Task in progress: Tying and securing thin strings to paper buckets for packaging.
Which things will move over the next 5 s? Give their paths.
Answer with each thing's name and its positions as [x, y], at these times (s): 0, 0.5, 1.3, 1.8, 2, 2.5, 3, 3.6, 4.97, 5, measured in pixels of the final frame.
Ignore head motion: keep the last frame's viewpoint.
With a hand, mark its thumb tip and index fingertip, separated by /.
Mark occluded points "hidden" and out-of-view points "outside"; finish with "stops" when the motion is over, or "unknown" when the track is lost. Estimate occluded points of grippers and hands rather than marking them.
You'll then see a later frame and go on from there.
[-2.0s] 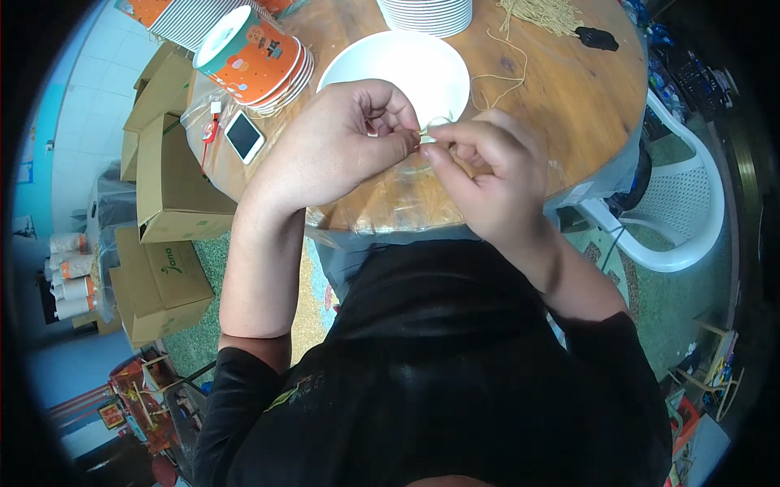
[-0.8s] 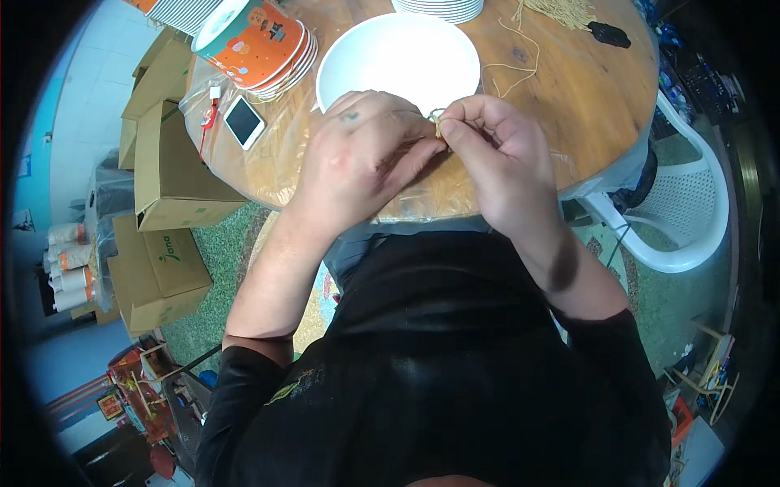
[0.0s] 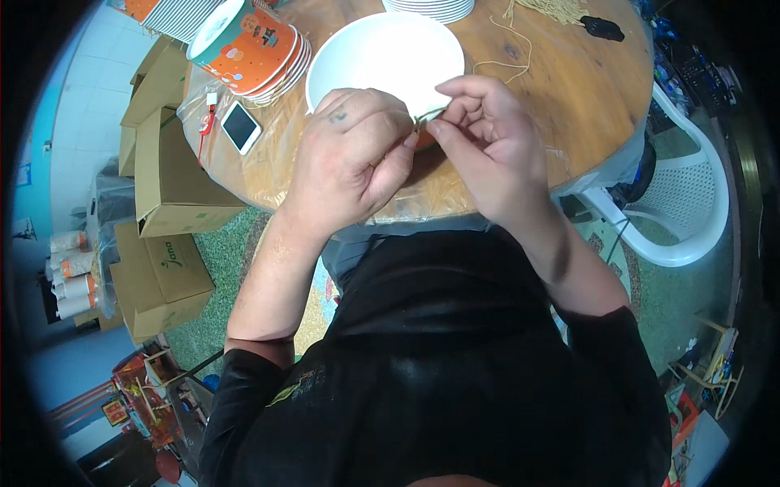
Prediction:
orange paper bucket with white interior: [386, 69] [388, 70] [385, 60] [384, 54] [383, 53] [390, 48] [406, 50] [386, 49] [394, 51] [395, 51]
thin tan string: [427, 117] [425, 119] [430, 108] [428, 106] [427, 104] [430, 102] [423, 98] [427, 107] [406, 104] [408, 104]
left hand: [412, 140]/[406, 134] [399, 148]/[396, 144] [423, 122]/[422, 99] [419, 107]/[417, 106] [418, 101]/[419, 102] [426, 89]/[428, 88] [396, 83]/[413, 72] [415, 105]/[418, 103] [404, 86]/[414, 78] [404, 87]/[415, 78]
right hand: [433, 125]/[434, 104] [451, 105]/[450, 98] [450, 105]/[446, 89] [412, 150]/[415, 138] [413, 143]/[416, 134] [419, 129]/[424, 125] [424, 119]/[420, 115] [421, 119]/[421, 118] [420, 115]/[423, 105] [421, 115]/[426, 106]

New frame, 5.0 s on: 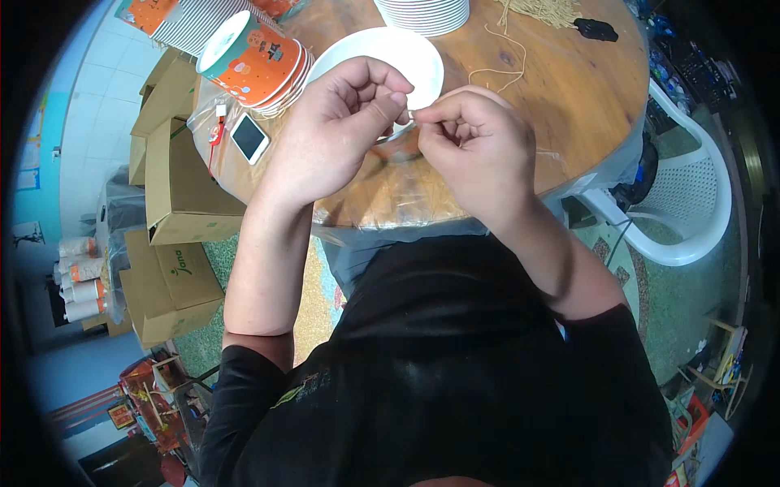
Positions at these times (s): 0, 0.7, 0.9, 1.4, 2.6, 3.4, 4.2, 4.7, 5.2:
orange paper bucket with white interior: [392, 63] [387, 61] [387, 66] [394, 66] [373, 68] [367, 81] [368, 77] [371, 77] [374, 76]
thin tan string: [406, 113] [429, 128] [436, 169] [450, 162] [487, 84] [437, 84] stops
left hand: [401, 97]/[412, 88] [416, 99]/[415, 109] [421, 106]/[411, 108] [418, 139]/[419, 124] [395, 133]/[386, 106] [387, 142]/[379, 121] [390, 150]/[378, 125] [398, 140]/[384, 119] [387, 131]/[382, 115]
right hand: [419, 123]/[424, 114] [442, 147]/[466, 154] [452, 204]/[477, 215] [464, 195]/[486, 177] [511, 99]/[499, 101] [452, 91]/[442, 97] [451, 91]/[440, 97] [451, 91]/[440, 99] [457, 91]/[446, 97]

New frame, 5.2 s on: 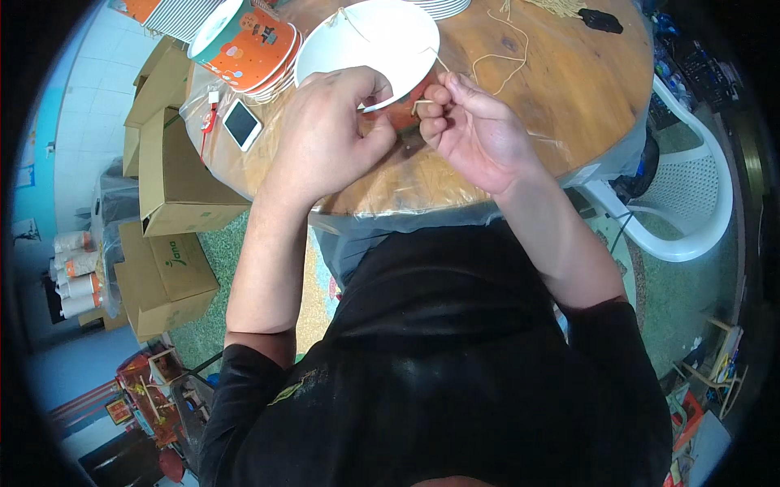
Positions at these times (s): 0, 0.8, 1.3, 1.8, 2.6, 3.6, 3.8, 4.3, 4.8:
orange paper bucket with white interior: [369, 57] [365, 64] [365, 64] [365, 64] [365, 63] [380, 59] [378, 57] [353, 61] [362, 57]
thin tan string: [441, 66] [458, 82] [432, 102] [434, 96] [437, 82] [428, 73] [431, 69] [409, 85] [421, 85]
left hand: [382, 115]/[377, 98] [421, 150]/[420, 138] [411, 171]/[403, 149] [417, 163]/[409, 140] [411, 124]/[409, 100] [396, 101]/[398, 101] [401, 101]/[396, 100] [400, 68]/[395, 65] [413, 78]/[403, 72]
right hand: [456, 74]/[445, 81] [475, 92]/[455, 86] [419, 168]/[412, 138] [434, 150]/[439, 146] [429, 121]/[433, 116] [420, 107]/[420, 106] [421, 107]/[424, 97] [435, 82]/[433, 92] [425, 90]/[434, 71]

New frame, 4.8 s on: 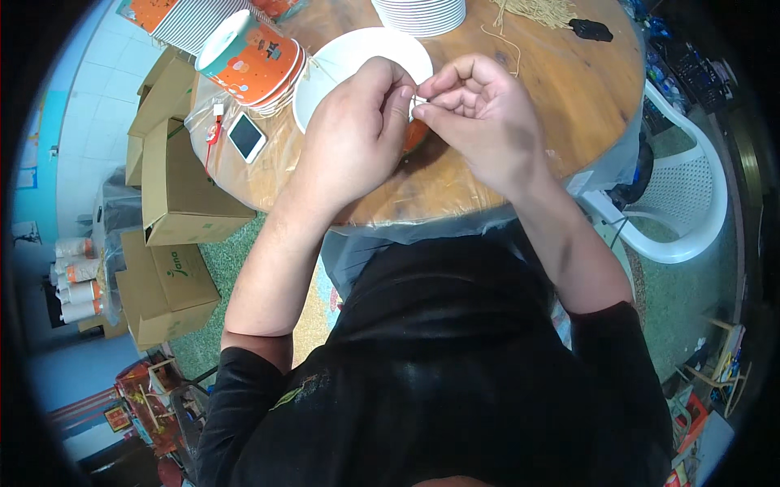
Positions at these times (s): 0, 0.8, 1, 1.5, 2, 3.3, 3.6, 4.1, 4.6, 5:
orange paper bucket with white interior: [363, 73] [373, 68] [372, 66] [379, 63] [377, 62] [390, 57] [387, 56] [377, 63] [378, 68] [377, 69]
thin tan string: [418, 100] [430, 108] [432, 105] [428, 106] [423, 107] [419, 88] [420, 105] [439, 93] [433, 104] [432, 106]
left hand: [410, 94]/[402, 88] [417, 117]/[429, 100] [423, 119]/[426, 101] [418, 98]/[420, 104] [417, 99]/[421, 102] [406, 92]/[416, 72] [424, 89]/[427, 73] [430, 116]/[442, 76] [433, 118]/[442, 79] [439, 115]/[445, 86]
right hand: [422, 104]/[430, 87] [438, 107]/[442, 91] [433, 112]/[441, 93] [448, 106]/[453, 103] [429, 118]/[435, 108] [435, 89]/[427, 82] [427, 102]/[417, 96] [450, 91]/[432, 96] [452, 101]/[434, 103] [451, 109]/[437, 110]

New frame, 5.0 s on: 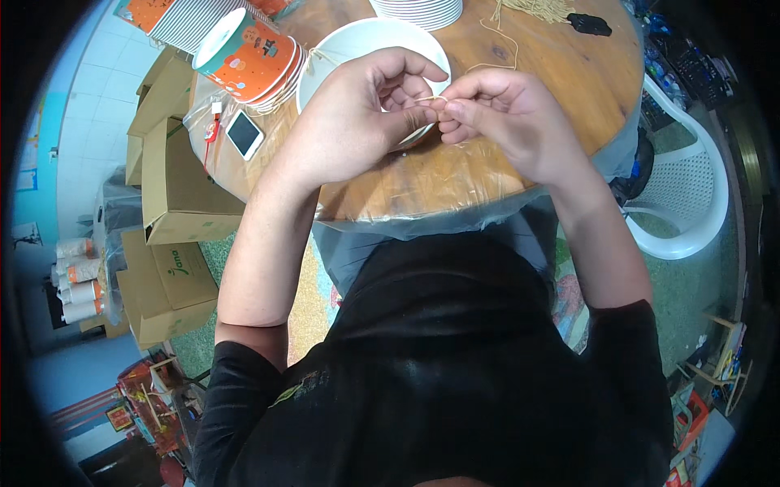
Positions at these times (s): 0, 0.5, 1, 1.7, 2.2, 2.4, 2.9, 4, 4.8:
orange paper bucket with white interior: [373, 63] [368, 67] [373, 71] [369, 62] [419, 103] [422, 101] outside [241, 53] [241, 53]
thin tan string: [429, 100] [427, 110] [442, 110] [430, 124] [368, 127] [368, 127] hidden hidden hidden
left hand: [436, 109]/[442, 79] [429, 112]/[435, 83] [430, 97]/[441, 92] [409, 96]/[400, 94] [431, 167]/[411, 142] [383, 136]/[345, 123] [228, 70]/[234, 72] [365, 124]/[347, 106] [290, 159]/[265, 110]
right hand: [448, 102]/[434, 103] [448, 126]/[446, 111] [444, 116]/[454, 109] [455, 138]/[458, 134] [462, 143]/[479, 91] [466, 161]/[502, 53] [257, 3]/outside outside [382, 12]/outside

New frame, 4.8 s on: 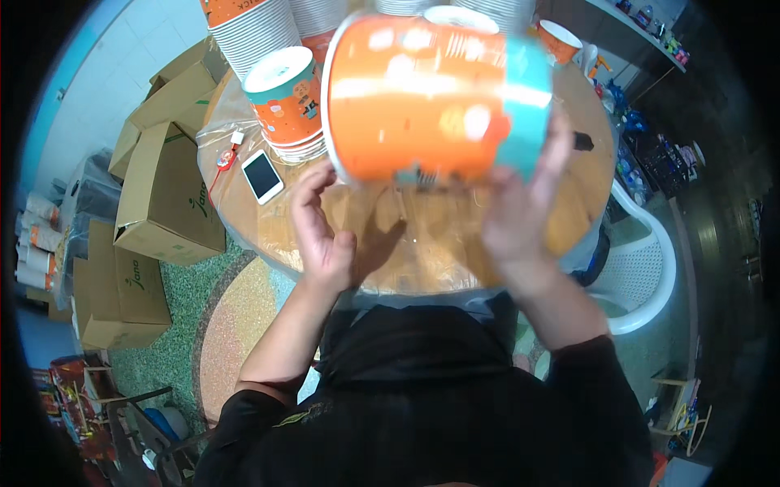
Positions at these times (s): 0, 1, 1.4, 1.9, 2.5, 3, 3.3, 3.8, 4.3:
orange paper bucket with white interior: [436, 103] [380, 169] stops
thin tan string: hidden [497, 191] [453, 255] [444, 244] [450, 263] [445, 277] [454, 251] [425, 261] [424, 274]
left hand: [348, 226]/[326, 172] [414, 266]/[420, 234] [429, 274]/[436, 269] [382, 266]/[406, 269] [445, 284]/[446, 259] [446, 293]/[454, 282] [416, 283]/[426, 277] [408, 272]/[408, 265] [408, 271]/[405, 275]
right hand: [494, 164]/[546, 95] [478, 234]/[483, 232] [477, 250]/[479, 246] [481, 233]/[484, 231] [462, 259]/[462, 252] [458, 272]/[461, 267] [481, 240]/[485, 237] [461, 236]/[465, 208] [419, 288]/[419, 264]

